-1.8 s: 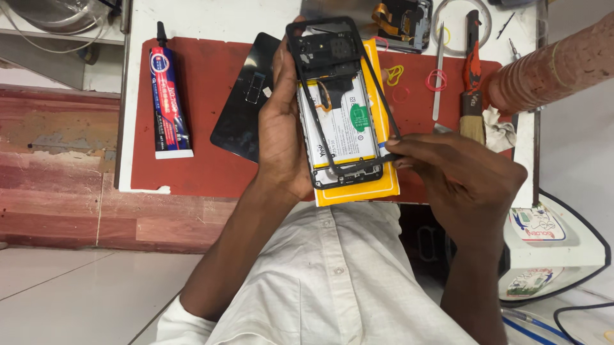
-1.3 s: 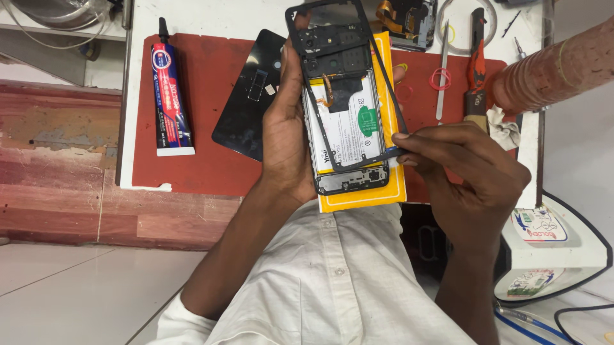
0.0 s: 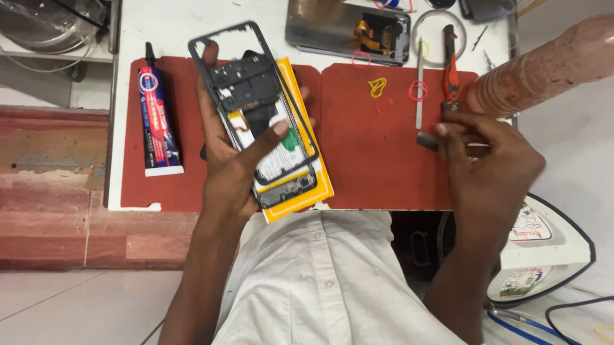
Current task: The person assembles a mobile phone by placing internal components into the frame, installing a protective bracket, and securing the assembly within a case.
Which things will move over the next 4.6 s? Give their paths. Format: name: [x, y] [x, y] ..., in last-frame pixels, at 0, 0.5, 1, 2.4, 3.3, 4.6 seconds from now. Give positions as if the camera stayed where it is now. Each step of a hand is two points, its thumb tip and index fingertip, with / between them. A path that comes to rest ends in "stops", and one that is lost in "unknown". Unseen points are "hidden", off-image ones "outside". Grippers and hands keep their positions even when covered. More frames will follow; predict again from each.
opened phone with yellow box backing: [270, 134] [328, 163] [325, 156] [314, 129] [313, 128] [311, 135]
black plastic phone frame: [253, 103] [331, 138] [327, 129] [308, 103] [306, 99] [299, 107]
silver precision screwdriver: hidden hidden [551, 112] [401, 159] [395, 165] [438, 116]
left hand: [291, 126]/[215, 49] [350, 164]/[308, 81] [348, 154]/[306, 70] [337, 120]/[273, 57] [334, 117]/[273, 55] [328, 124]/[264, 60]
right hand: [439, 128]/[456, 111] [510, 124]/[519, 126] [569, 126]/[568, 121] [403, 156]/[430, 128] [414, 167]/[420, 139] [438, 123]/[440, 101]

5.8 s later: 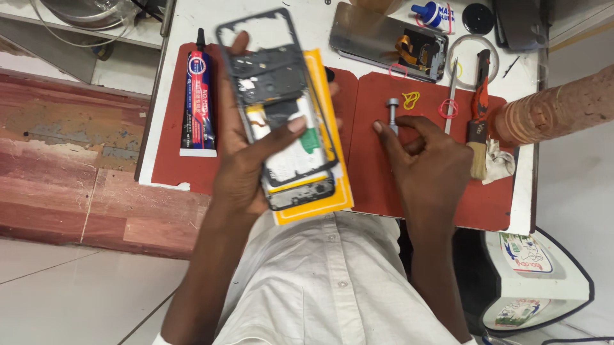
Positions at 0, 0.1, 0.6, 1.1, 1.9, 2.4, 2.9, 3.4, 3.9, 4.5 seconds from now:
opened phone with yellow box backing: [284, 131] [302, 135] [341, 137] [351, 145] [335, 132] [333, 128] [343, 128] [351, 127] [340, 119] [365, 122]
black plastic phone frame: [276, 98] [296, 104] [338, 122] [350, 130] [333, 129] [329, 125] [338, 124] [347, 125] [335, 116] [361, 117]
silver precision screwdriver: [393, 129] [398, 133] [383, 116] stops
left hand: [304, 127]/[245, 34] [315, 123]/[268, 41] [284, 87]/[337, 63] [306, 101]/[328, 69] [320, 91]/[295, 45] [342, 104]/[291, 50] [325, 89]/[313, 49] [319, 86]/[345, 56] [302, 85]/[324, 54] [387, 90]/[343, 38]
right hand: [380, 130]/[400, 122] [389, 133]/[406, 123] [391, 194]/[375, 175] [401, 198]/[389, 184] [396, 194]/[385, 165] [392, 184]/[377, 177] [384, 199]/[388, 170] [371, 201]/[397, 164] [381, 218]/[389, 175] [401, 183]/[376, 167]

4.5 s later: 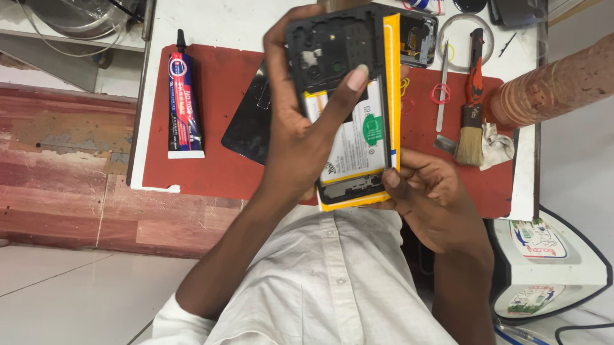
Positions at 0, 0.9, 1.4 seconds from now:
opened phone with yellow box backing: [345, 110] [397, 97] [388, 102]
black plastic phone frame: [341, 105] [398, 93] [388, 96]
left hand: [360, 74]/[311, 22] [357, 174]/[355, 135] [359, 154]/[362, 120]
right hand: [389, 172]/[365, 157] [410, 161]/[396, 146] [412, 165]/[393, 146]

